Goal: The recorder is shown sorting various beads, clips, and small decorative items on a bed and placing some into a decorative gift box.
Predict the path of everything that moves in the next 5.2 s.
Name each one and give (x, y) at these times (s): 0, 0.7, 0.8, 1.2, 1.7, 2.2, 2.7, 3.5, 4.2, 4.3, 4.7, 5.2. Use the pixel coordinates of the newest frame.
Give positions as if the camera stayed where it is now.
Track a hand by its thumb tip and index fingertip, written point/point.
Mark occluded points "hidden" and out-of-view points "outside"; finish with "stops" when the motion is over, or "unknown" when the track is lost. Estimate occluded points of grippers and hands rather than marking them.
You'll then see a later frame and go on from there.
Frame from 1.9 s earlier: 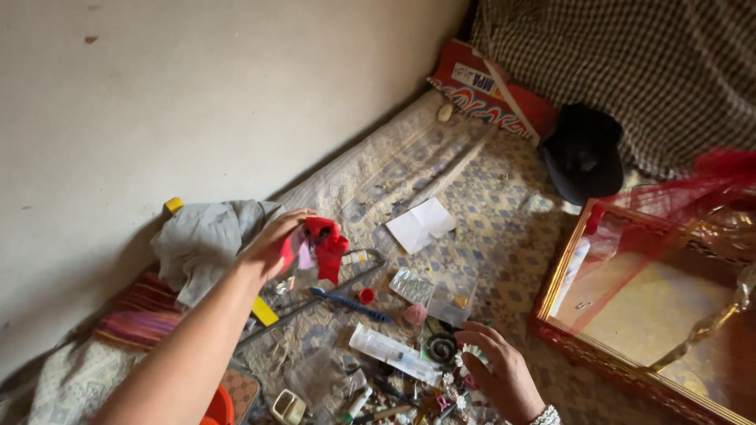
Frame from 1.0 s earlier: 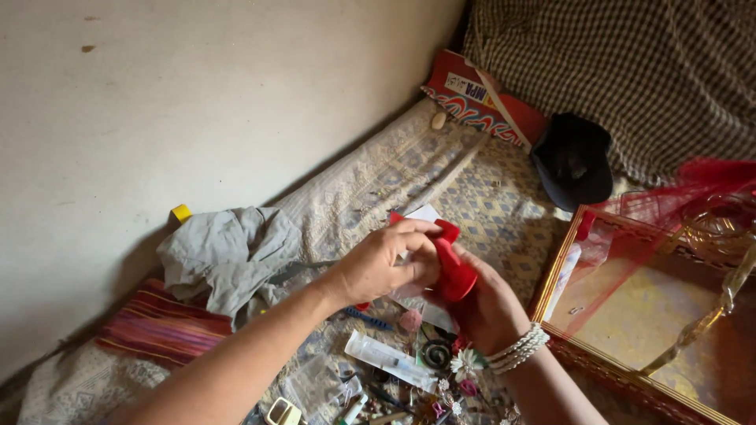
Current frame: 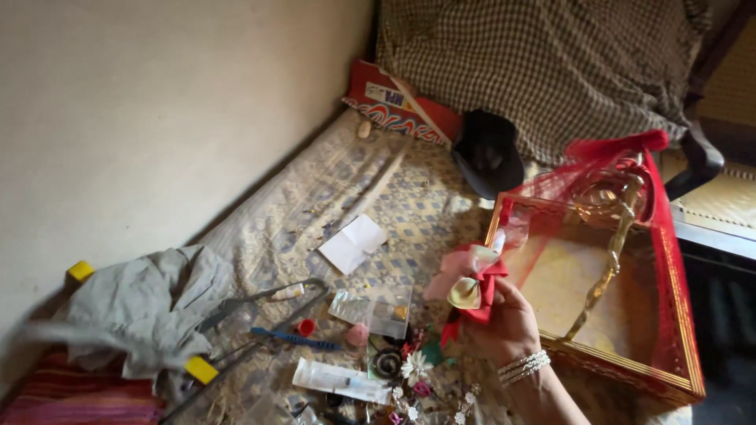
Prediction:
red ribbon bow with cream and pink petals: (470, 284) (443, 280) (445, 279) (447, 294) (463, 282) (487, 282) (552, 261) (523, 270) (520, 265) (525, 259) (537, 237) (537, 237)
left hand: (128, 245)/(114, 221) (447, 289)/(442, 253) (446, 285)/(446, 262) (430, 287)/(434, 264) (452, 296)/(453, 285) (450, 296)/(452, 284) (431, 296)/(437, 290) (411, 301)/(418, 294) (372, 276)/(379, 267) (355, 262)/(362, 255) (264, 279)/(268, 266) (361, 313)/(369, 298)
right hand: (493, 277)/(475, 264) (456, 289)/(449, 275) (458, 291)/(452, 280) (455, 299)/(451, 291) (471, 290)/(465, 278) (499, 290)/(493, 283) (541, 270)/(555, 266) (527, 266)/(535, 263) (529, 277)/(544, 254) (524, 279)/(537, 253) (503, 295)/(509, 260) (470, 358)/(469, 335)

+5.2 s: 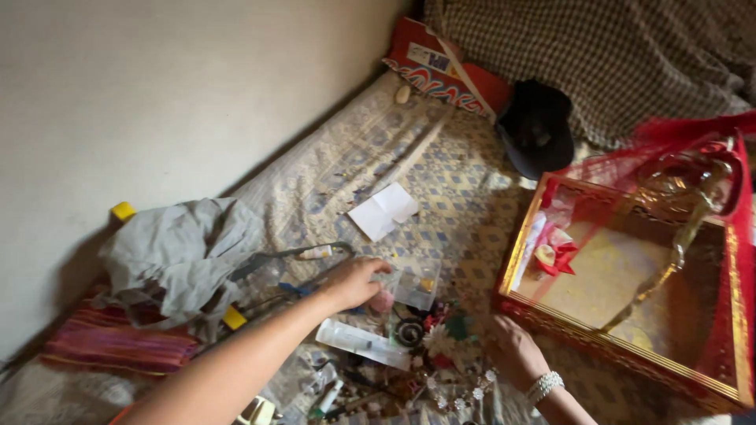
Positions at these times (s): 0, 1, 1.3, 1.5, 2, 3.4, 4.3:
gold gift basket with red netting: (632, 272) (626, 263) (637, 252) stops
small clear plastic box: (416, 287) (435, 260) (440, 261) (443, 262) (450, 260) (468, 264) (468, 264)
left hand: (379, 285)/(388, 270) (427, 266)/(416, 252) (431, 265)/(420, 249) (435, 266)/(424, 250) (446, 273)/(432, 252) (455, 315)/(453, 312) (459, 258)/(455, 252)
right hand: (487, 342)/(488, 318) (541, 350)/(524, 317) (519, 307)/(522, 269) (512, 312)/(520, 272) (534, 332)/(560, 302) (546, 347)/(583, 320) (545, 346)/(583, 320)

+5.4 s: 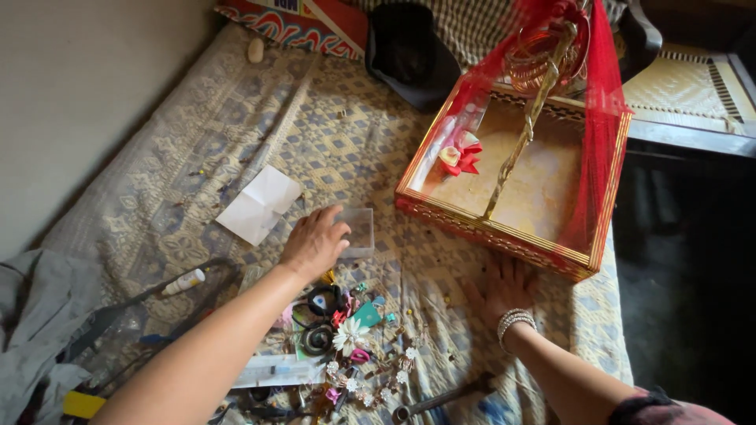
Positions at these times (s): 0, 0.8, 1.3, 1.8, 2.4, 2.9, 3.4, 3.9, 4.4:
gold gift basket with red netting: (517, 169) (515, 167) (508, 175) (508, 170) (508, 169) (498, 175) stops
pink pom-pom hair tie: (283, 315) (283, 315) (283, 315) (283, 315) (283, 315) (283, 315) (281, 316) (232, 269) (211, 269)
left hand: (346, 245)/(344, 231) (338, 255)/(338, 244) (337, 258)/(338, 248) (338, 262)/(338, 252) (345, 286)/(346, 284) (291, 256)/(293, 251) (293, 287)/(291, 283) (239, 274)/(234, 259) (273, 316)/(287, 290)
right hand: (466, 284)/(491, 249) (435, 218)/(438, 208) (483, 239)/(493, 217) (461, 226)/(477, 228) (456, 224)/(466, 210) (458, 222)/(472, 217) (458, 223)/(459, 221) stops

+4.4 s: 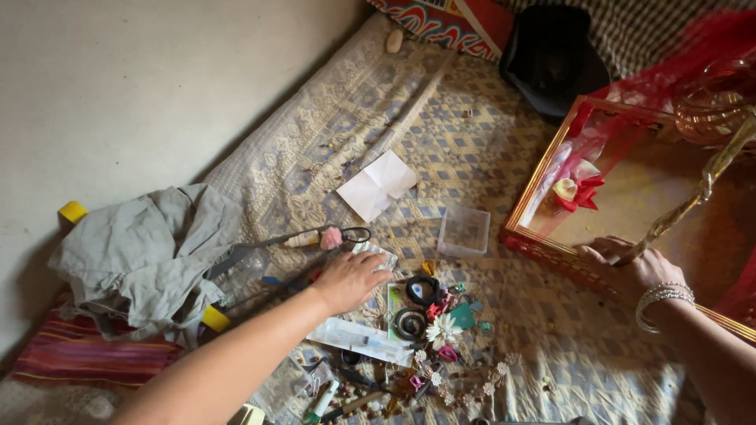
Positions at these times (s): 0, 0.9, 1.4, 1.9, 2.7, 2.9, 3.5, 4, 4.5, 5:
photograph with white back: (377, 185) (378, 186) (391, 180) (364, 190) (328, 205) stops
syringe in white packet: (360, 340) (360, 340) (360, 340) (360, 340) (360, 340) (378, 343) (329, 259) (311, 274) stops
gold headband with small white flowers: (468, 397) (468, 397) (468, 397) (468, 397) (468, 397) (468, 397) (468, 397) (458, 365) (427, 324) (403, 297)
large white flower hair clip: (443, 331) (443, 331) (443, 331) (443, 331) (443, 331) (443, 331) (443, 331) (412, 293) (386, 261) (372, 234)
dark spiral hair tie: (410, 325) (410, 325) (410, 325) (410, 325) (410, 325) (410, 325) (410, 325) (394, 300) (380, 279) (366, 269)
small teal card: (462, 315) (462, 315) (462, 315) (462, 315) (462, 315) (462, 315) (462, 315) (454, 283) (414, 242) (414, 242)
left hand: (371, 292)/(388, 272) (375, 248)/(375, 227) (359, 193)/(367, 186) (302, 200)/(318, 194) (371, 327)/(379, 306) (359, 348)/(383, 311) (353, 267)/(360, 249) (420, 340)/(434, 324) (359, 284)/(367, 272) (361, 263)/(374, 267)

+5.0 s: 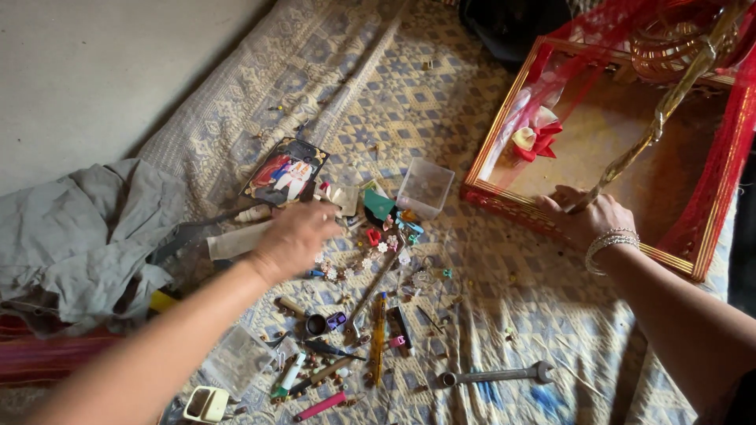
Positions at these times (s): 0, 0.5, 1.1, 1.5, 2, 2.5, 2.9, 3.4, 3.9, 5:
gold headband with small white flowers: (366, 261) (381, 247) (357, 180) (404, 184) (428, 199) (402, 205) (353, 172) (350, 149) (390, 204) (486, 217)
dark spiral hair tie: (326, 235) (310, 226) hidden hidden hidden hidden hidden hidden hidden hidden
left hand: (320, 230)/(335, 232) (359, 271)/(371, 240) (356, 198)/(363, 168) (406, 182)/(414, 190) (431, 198)/(440, 199) (399, 208)/(414, 197) (356, 169)/(370, 183) (348, 145)/(364, 165) (383, 147)/(380, 107) (415, 211)/(421, 187)
right hand: (538, 199)/(554, 195) (540, 199)/(558, 191) (565, 231)/(592, 209) (450, 270)/(436, 227) (465, 256)/(449, 251) (538, 240)/(513, 236) (697, 232)/(673, 223) (537, 275)/(551, 273) (428, 313)/(437, 257) (522, 273)/(495, 261)

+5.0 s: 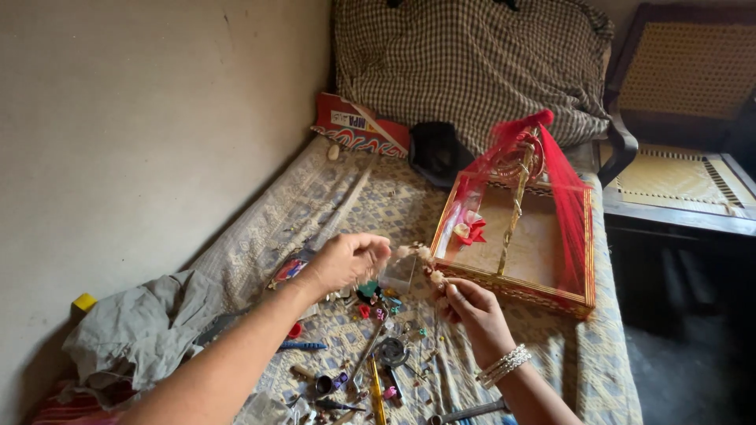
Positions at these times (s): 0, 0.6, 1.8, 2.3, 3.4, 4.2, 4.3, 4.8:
gold headband with small white flowers: (419, 251) (421, 288) (423, 273) (418, 253) (509, 190) (523, 140) stops
left hand: (384, 252)/(388, 246) (396, 285)/(399, 286) (383, 292)/(391, 288) (390, 267)/(396, 265) (491, 210)/(490, 192) (495, 150)/(496, 140) (496, 151)/(494, 142) (471, 189)/(475, 181)
right hand: (450, 288)/(436, 286) (454, 282)/(446, 289) (473, 280)/(465, 287) (460, 292)/(450, 293) (540, 228)/(538, 222) (535, 181)/(539, 176) stops

